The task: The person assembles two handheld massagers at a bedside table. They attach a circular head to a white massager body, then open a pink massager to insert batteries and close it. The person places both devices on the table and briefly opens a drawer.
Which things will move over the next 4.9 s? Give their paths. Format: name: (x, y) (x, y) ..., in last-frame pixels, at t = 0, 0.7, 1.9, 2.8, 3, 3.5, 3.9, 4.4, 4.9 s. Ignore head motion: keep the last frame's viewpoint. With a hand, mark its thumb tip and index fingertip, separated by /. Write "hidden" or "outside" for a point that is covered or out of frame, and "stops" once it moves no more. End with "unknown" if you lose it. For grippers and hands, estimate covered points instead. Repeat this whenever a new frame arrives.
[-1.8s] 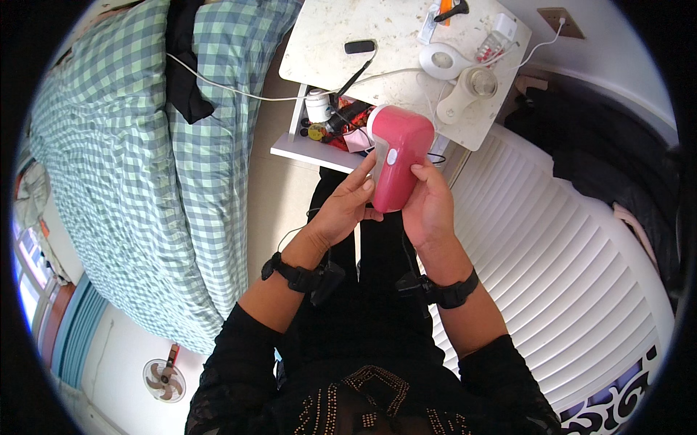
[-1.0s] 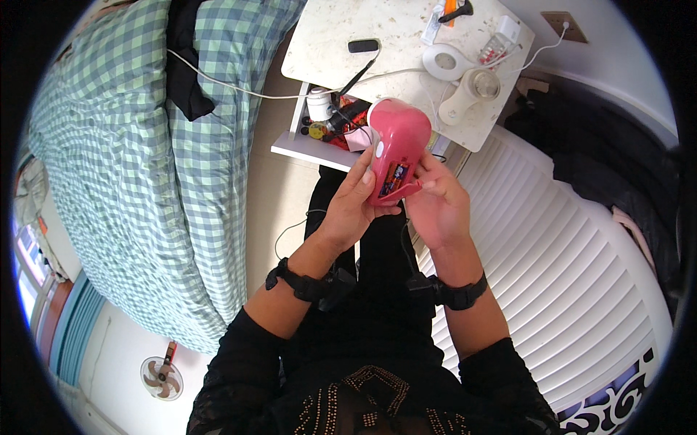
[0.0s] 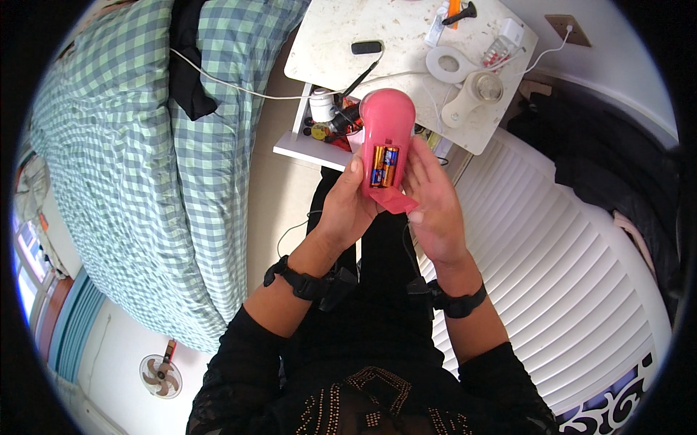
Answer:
pink handheld massager: (387, 141) (381, 138) (394, 144) (395, 141) (395, 141) (395, 141) (399, 146) (400, 146) (402, 157)
pink battery cover: (393, 200) (442, 177) (397, 185) (397, 175) (398, 174) (398, 174) (400, 174) (406, 177) (410, 184)
left hand: (353, 153)/(388, 144) (346, 154)/(388, 153) (358, 160)/(389, 148) (360, 156)/(390, 146) (361, 156)/(390, 145) (362, 155)/(391, 145) (363, 159)/(395, 150) (376, 168)/(380, 143) (384, 180)/(379, 153)
right hand: (411, 212)/(409, 137) (468, 180)/(454, 167) (406, 187)/(403, 176) (407, 176)/(405, 148) (408, 173)/(405, 147) (407, 173)/(403, 145) (409, 175)/(410, 146) (411, 172)/(427, 143) (412, 178)/(409, 153)

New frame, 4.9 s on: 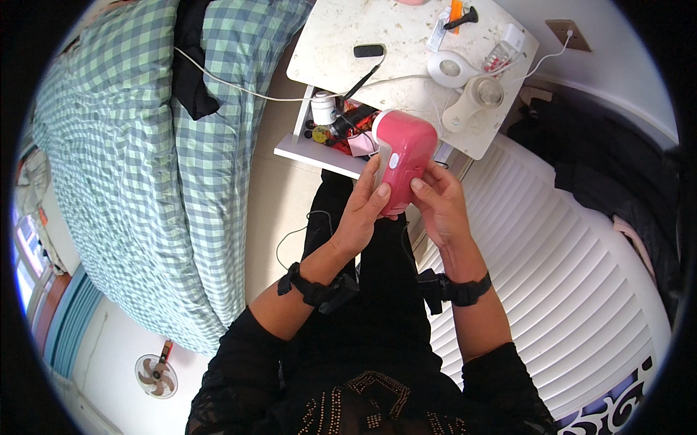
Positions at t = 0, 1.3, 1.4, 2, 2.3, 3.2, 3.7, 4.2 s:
pink battery cover: (409, 187) (415, 192) (415, 192) (413, 187) (405, 179) stops
left hand: (384, 183)/(379, 156) (387, 188)/(386, 161) (387, 186)/(386, 159) (384, 176)/(392, 157) (377, 170)/(389, 156) (371, 160)/(385, 148) (371, 154)/(393, 148) (370, 156)/(392, 147)
right hand: (412, 181)/(409, 156) (438, 171)/(411, 163) (434, 173)/(410, 162) (423, 166)/(406, 154) (414, 172)/(428, 138) (406, 183)/(421, 159) (413, 171)/(423, 152) (410, 176)/(421, 156)

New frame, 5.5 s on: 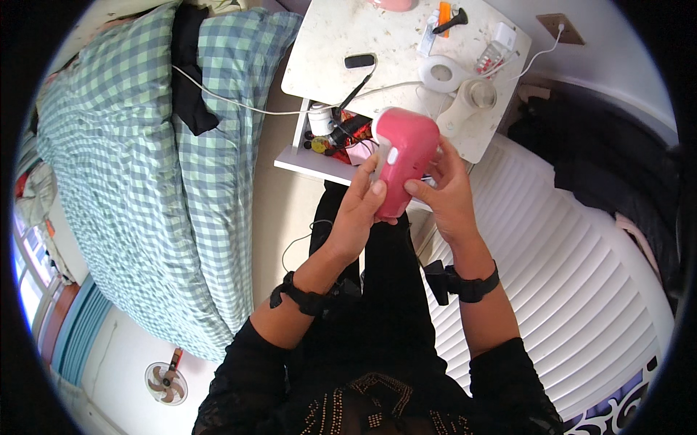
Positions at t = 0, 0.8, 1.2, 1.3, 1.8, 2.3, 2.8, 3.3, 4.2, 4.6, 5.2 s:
pink handheld massager: (403, 160) (399, 97) (391, 76) (386, 80) stops
white nightstand drawer: (353, 163) (353, 163) (353, 163) (353, 163) (353, 163) (353, 163) (353, 163) (350, 164) (341, 172) (349, 149) (380, 123)
left hand: (381, 182)/(380, 156) (411, 131)/(380, 99) (390, 105)/(365, 79) (372, 118)/(350, 93) (315, 201)/(305, 191) (319, 203)/(312, 194) (322, 185)/(314, 182) (319, 168)/(320, 169) (329, 167)/(331, 167) (331, 132)/(335, 133) (307, 99)/(320, 102)
right hand: (404, 182)/(428, 139) (434, 185)/(431, 177) (427, 207)/(421, 201) (425, 211)/(419, 207) (441, 170)/(452, 163) (419, 162)/(435, 154) (442, 196)/(441, 199) (439, 200)/(441, 203) (443, 200)/(443, 200) (455, 180)/(452, 180) (485, 153)/(469, 144)

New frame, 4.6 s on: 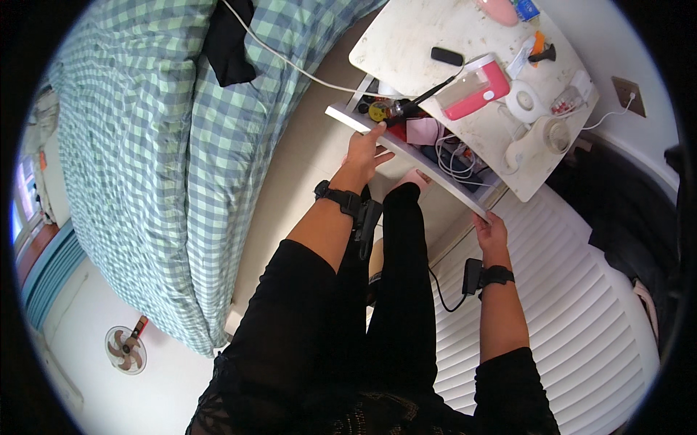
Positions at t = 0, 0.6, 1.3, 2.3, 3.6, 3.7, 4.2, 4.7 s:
pink handheld massager: (474, 88) (474, 88) (474, 88) (474, 88) (485, 85) (502, 93) (532, 219) (504, 239)
white nightstand drawer: (415, 152) (442, 132) hidden hidden hidden hidden hidden hidden
white charger plug with cable: (632, 96) (632, 96) (632, 96) (610, 104) (558, 39) (558, 39) (558, 39) hidden
left hand: (381, 127)/(383, 129) (371, 81)/(376, 90) (496, 159)/(495, 147) (473, 159)/(472, 151) (458, 112)/(450, 72) (474, 120)/(466, 80) (494, 244)/(496, 198) (419, 88)/(413, 84)
right hand: (488, 212)/(484, 210) (527, 192)/(512, 178) (581, 193)/(576, 181) (607, 103)/(597, 98) (495, 238)/(487, 223) (500, 240)/(493, 224) (505, 228)/(506, 207) (491, 249)/(479, 214)

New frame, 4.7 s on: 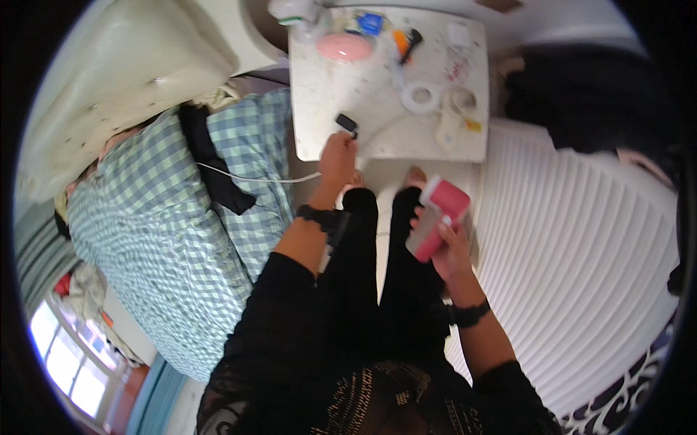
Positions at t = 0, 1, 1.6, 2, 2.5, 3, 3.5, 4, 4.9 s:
pink handheld massager: (438, 217) (445, 297) (438, 288) (438, 286) (425, 327) (334, 389) (254, 381) hidden hidden
small black remote with strap: (346, 123) (352, 160) (349, 163) (359, 223) (401, 302) (310, 383) hidden hidden hidden
left hand: (352, 143)/(348, 142) (343, 162)/(346, 171) (340, 176)/(338, 182) (349, 214)/(350, 218) (364, 302)/(370, 301) (356, 388)/(343, 367) (262, 377)/(258, 369) (245, 328)/(229, 321) outside
right hand: (441, 225)/(432, 204) (447, 300)/(443, 281) (438, 292)/(433, 272) (438, 291)/(435, 269) (435, 321)/(415, 293) (347, 381)/(338, 360) (316, 384)/(315, 370) (415, 395)/(416, 386) (469, 422)/(474, 416)

